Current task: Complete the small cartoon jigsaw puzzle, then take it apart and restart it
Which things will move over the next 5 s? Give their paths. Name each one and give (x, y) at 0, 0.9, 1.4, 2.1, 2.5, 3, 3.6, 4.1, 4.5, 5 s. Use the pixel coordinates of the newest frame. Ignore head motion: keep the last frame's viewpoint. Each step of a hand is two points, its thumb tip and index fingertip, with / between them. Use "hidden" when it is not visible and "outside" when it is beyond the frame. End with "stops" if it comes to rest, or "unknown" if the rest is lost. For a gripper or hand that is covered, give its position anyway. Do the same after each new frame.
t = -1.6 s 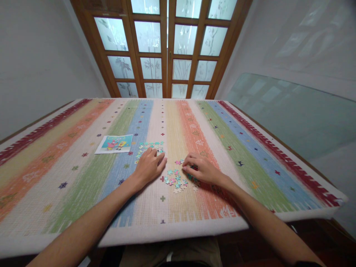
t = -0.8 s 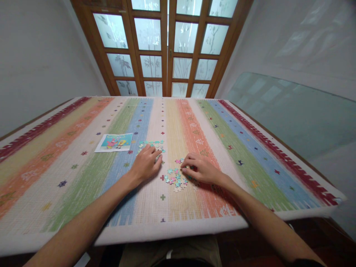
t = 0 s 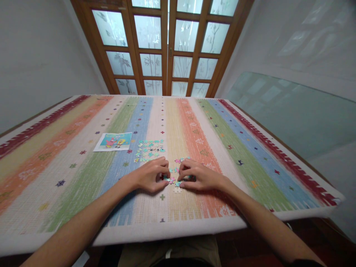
pile of loose puzzle pieces: (175, 178) (179, 178) (183, 177) (184, 178) (187, 175) (183, 175) stops
turquoise puzzle piece: hidden hidden hidden hidden hidden hidden (181, 172) (164, 155) hidden hidden
left hand: (166, 182)/(167, 183) (174, 179)/(172, 178) (179, 192)/(174, 192) (179, 183)/(179, 185) (186, 190)/(185, 192) (184, 182)/(180, 189) (182, 176)/(180, 175) (163, 158)/(163, 159) (164, 162)/(161, 167) (168, 165)/(170, 164)
right hand: (181, 185)/(180, 184) (190, 182)/(188, 182) (190, 173)/(188, 175) (187, 172)/(186, 177) (199, 178)/(194, 179) (197, 175)/(198, 176) (182, 174)/(184, 173) (188, 158)/(189, 160) (191, 155)/(192, 158) (192, 158)/(188, 160)

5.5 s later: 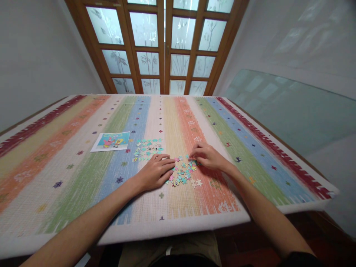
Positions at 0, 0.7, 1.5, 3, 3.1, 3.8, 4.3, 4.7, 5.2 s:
left hand: (172, 172)/(178, 168) (171, 172)/(179, 166) (169, 172)/(170, 173) (170, 172)/(172, 174) (171, 172)/(173, 174) (169, 171)/(171, 171) (170, 171)/(170, 172) (169, 167)/(168, 169) (170, 165)/(169, 167)
right hand: (192, 157)/(190, 161) (193, 170)/(189, 168) (195, 171)/(190, 170) (197, 164)/(197, 164) (195, 162)/(195, 162) (197, 154)/(198, 156) (195, 162)/(196, 162) (197, 159)/(199, 160) (194, 160)/(193, 159)

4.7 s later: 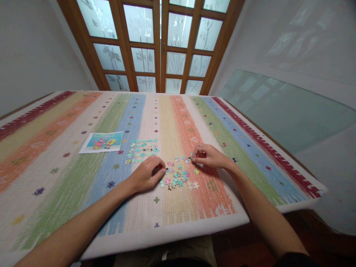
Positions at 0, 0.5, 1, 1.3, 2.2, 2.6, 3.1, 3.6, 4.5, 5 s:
light blue puzzle piece: hidden hidden (184, 165) (174, 174) (165, 165) (151, 157) hidden hidden hidden hidden
left hand: (164, 169)/(164, 172) (165, 168)/(165, 169) (170, 173)/(170, 172) (174, 177)/(173, 175) (164, 167)/(162, 171) (156, 160)/(154, 160) (157, 161)/(157, 158) (157, 161)/(156, 158) (160, 164)/(162, 165) (163, 174)/(163, 178)
right hand: (193, 160)/(195, 161) (190, 162)/(190, 161) (186, 167)/(187, 167) (177, 175)/(177, 176) (185, 157)/(186, 159) (189, 154)/(189, 155) (193, 149)/(194, 151) (200, 159)/(200, 161) (205, 165)/(203, 165) (197, 161)/(196, 160)

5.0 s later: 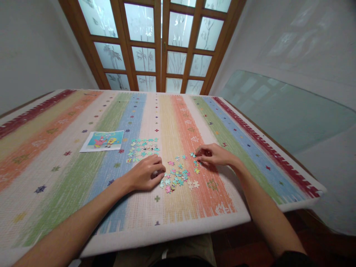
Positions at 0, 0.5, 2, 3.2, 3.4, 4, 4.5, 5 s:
yellowish puzzle piece: hidden hidden hidden hidden (171, 174) (128, 167) stops
left hand: (164, 173)/(164, 177) (162, 172)/(164, 176) (170, 195)/(173, 194) (177, 184)/(176, 185) (175, 178)/(173, 181) (127, 166)/(125, 168) (127, 163)/(124, 167) (126, 163)/(123, 165)

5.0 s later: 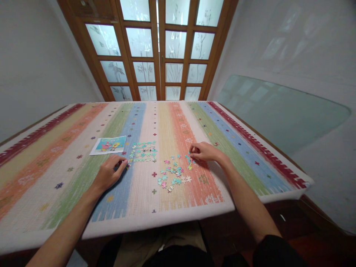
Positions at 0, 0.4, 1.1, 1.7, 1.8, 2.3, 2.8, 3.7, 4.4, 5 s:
pile of loose puzzle pieces: (175, 173) (175, 173) (175, 173) (175, 173) (175, 173) (172, 175) (177, 166) (185, 160) (192, 158) (190, 157)
left hand: (127, 162)/(126, 165) (128, 164)/(127, 166) (126, 164)/(126, 167) (127, 165)/(127, 168) (127, 166)/(127, 168) (130, 168)/(131, 170) (132, 170)/(134, 172) stops
right hand: (191, 156)/(191, 156) (182, 185)/(184, 180) (186, 178)/(187, 179) (195, 177)/(190, 174) (195, 177)/(192, 166) (170, 189)/(169, 163) (171, 185)/(160, 175) (180, 169)/(172, 160) (170, 171)/(167, 156) (185, 165)/(178, 156)

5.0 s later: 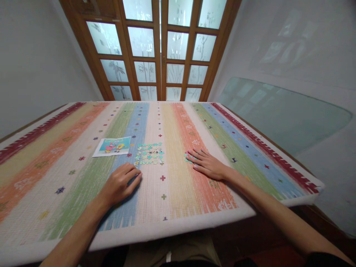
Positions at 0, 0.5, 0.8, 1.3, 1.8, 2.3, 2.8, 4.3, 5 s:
pile of loose puzzle pieces: (199, 159) (207, 151) (205, 151) (205, 147) (206, 148) (209, 146) (208, 146) hidden hidden
left hand: (140, 175)/(141, 178) (139, 175)/(141, 177) (139, 175)/(140, 177) (139, 175)/(140, 177) (139, 174)/(140, 177) (139, 174)/(140, 176) (137, 173)/(138, 175) (138, 150)/(137, 154) (135, 153)/(135, 156)
right hand: (193, 168)/(185, 158) (201, 151)/(195, 143) (200, 156)/(194, 146) (195, 158)/(188, 150) (199, 151)/(193, 145) (202, 145)/(197, 142) (202, 151)/(197, 142) (203, 147)/(199, 140) (202, 147)/(198, 142)

